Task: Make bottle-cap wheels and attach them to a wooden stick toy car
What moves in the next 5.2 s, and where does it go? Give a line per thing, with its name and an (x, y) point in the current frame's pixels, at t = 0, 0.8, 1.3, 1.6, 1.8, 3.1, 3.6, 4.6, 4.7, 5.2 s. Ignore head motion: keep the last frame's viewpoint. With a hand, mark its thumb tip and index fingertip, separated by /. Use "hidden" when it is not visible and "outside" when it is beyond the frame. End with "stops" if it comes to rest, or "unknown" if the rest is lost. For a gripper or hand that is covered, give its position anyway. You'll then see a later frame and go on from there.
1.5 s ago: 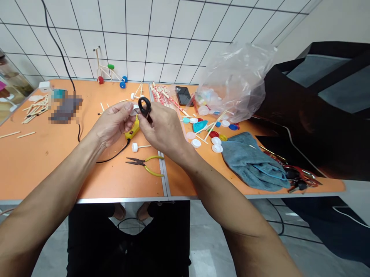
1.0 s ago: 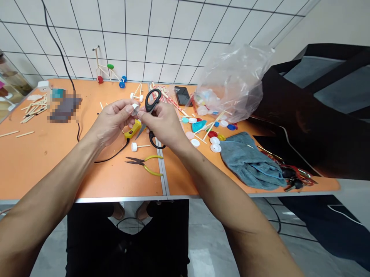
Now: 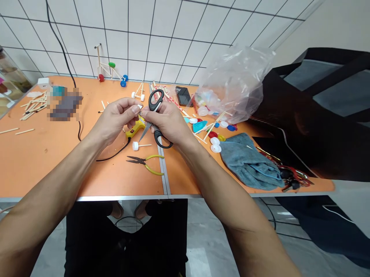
black-handled scissors: (151, 117) (144, 114) (153, 118) (149, 110) (152, 119) (150, 121) (150, 121) (145, 111) (144, 112) (150, 120)
left hand: (148, 104)/(140, 109) (146, 102)/(136, 117) (150, 109)/(143, 103) (147, 107)/(140, 108) (147, 110)/(141, 103) (146, 112)/(142, 104) (147, 113)/(141, 110) (140, 93)/(135, 109) (142, 95)/(135, 111) (148, 112)/(141, 106)

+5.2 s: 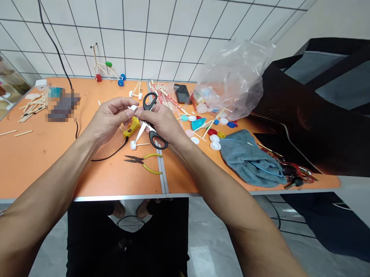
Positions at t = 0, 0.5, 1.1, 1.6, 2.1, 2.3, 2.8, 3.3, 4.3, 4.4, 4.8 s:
black-handled scissors: (146, 119) (147, 120) (144, 113) (140, 112) (148, 116) (144, 110) (144, 118) (144, 118) (138, 114) (137, 115) (129, 124)
white bottle cap: (134, 109) (134, 107) (135, 110) (132, 110) (136, 105) (136, 111) (134, 112) (127, 105) (127, 112) (127, 112) (127, 116)
left hand: (143, 110)/(137, 105) (143, 111)/(136, 104) (139, 110)/(134, 109) (141, 105)/(133, 111) (141, 108)/(139, 102) (140, 107)/(137, 110) (141, 103)/(132, 111) (134, 95)/(128, 101) (129, 84)/(127, 114) (130, 84)/(126, 115) (135, 93)/(127, 117)
right hand: (130, 109)/(138, 117) (132, 109)/(139, 117) (132, 115)/(136, 120) (132, 116)/(136, 121) (134, 110)/(141, 115) (134, 114)/(141, 119) (129, 114)/(139, 119) (128, 111)/(135, 116) (134, 115)/(133, 119) (132, 116)/(132, 120) (137, 118)/(132, 124)

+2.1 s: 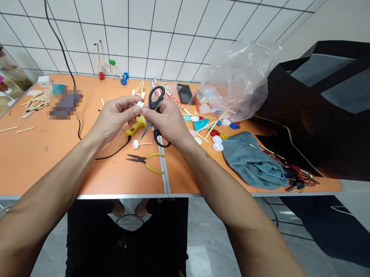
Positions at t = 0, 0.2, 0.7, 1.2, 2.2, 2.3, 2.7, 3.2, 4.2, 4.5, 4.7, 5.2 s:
black-handled scissors: (152, 116) (148, 110) (148, 117) (149, 118) (142, 113) (141, 114) (132, 123) (139, 116) (168, 113) (171, 110) (187, 109) (163, 113)
white bottle cap: (140, 105) (140, 110) (138, 111) (132, 104) (131, 111) (131, 112) (131, 115) (131, 118) (131, 104) stops
left hand: (146, 107)/(143, 101) (145, 106)/(141, 109) (146, 103)/(136, 110) (139, 94)/(132, 100) (134, 83)/(131, 113) (135, 83)/(130, 114) (140, 92)/(130, 117) (145, 100)/(130, 115) (130, 101)/(133, 97) (129, 101)/(131, 98) (128, 103)/(131, 98) (129, 102)/(132, 95)
right hand: (138, 109)/(145, 115) (138, 113)/(145, 119) (133, 113)/(142, 119) (132, 110)/(140, 115) (137, 114)/(136, 118) (136, 115)/(136, 119) (141, 118)/(135, 123) (134, 120)/(132, 125) (151, 105)/(164, 107) (157, 104)/(165, 103) (177, 107)/(185, 102) (154, 110)/(160, 107)

